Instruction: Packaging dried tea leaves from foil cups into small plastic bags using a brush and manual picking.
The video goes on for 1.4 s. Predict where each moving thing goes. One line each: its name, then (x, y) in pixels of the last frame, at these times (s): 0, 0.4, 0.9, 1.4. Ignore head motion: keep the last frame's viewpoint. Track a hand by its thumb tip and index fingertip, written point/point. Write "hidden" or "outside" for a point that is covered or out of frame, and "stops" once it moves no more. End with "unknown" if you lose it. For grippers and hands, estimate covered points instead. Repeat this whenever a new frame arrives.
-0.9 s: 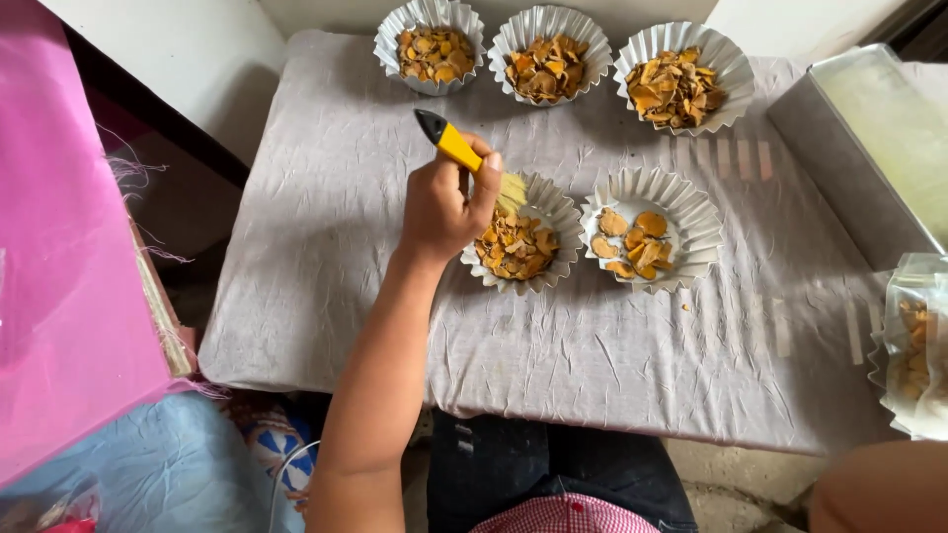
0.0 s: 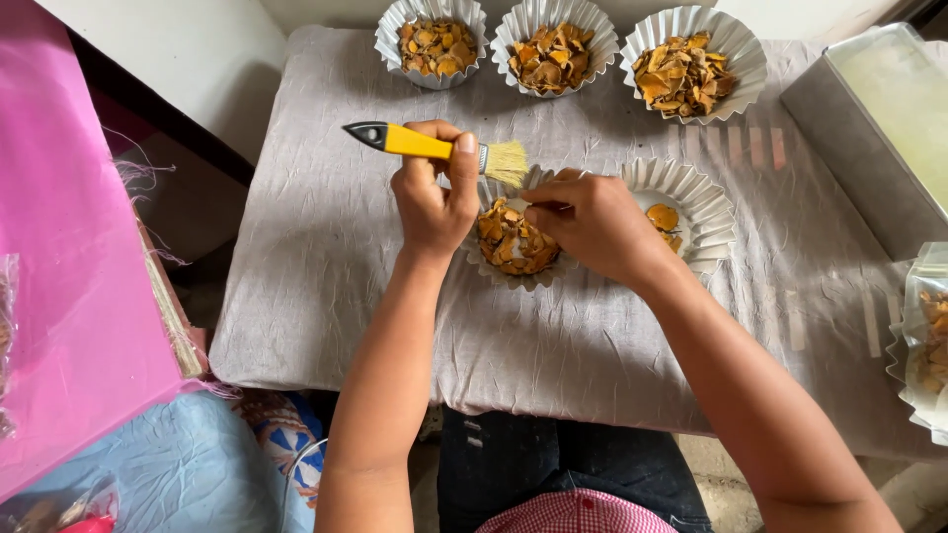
yellow-handled brush: (440, 150) (450, 148) (430, 140) (420, 137)
dried orange-brown slice: hidden (551, 182) (658, 214) hidden
left hand: (462, 138)/(461, 142) (471, 143)/(471, 144) (456, 135)/(451, 138) (444, 124)/(442, 131)
right hand: (529, 215)/(522, 202) (562, 176)/(555, 159) (648, 222)/(647, 195) (501, 239)/(499, 232)

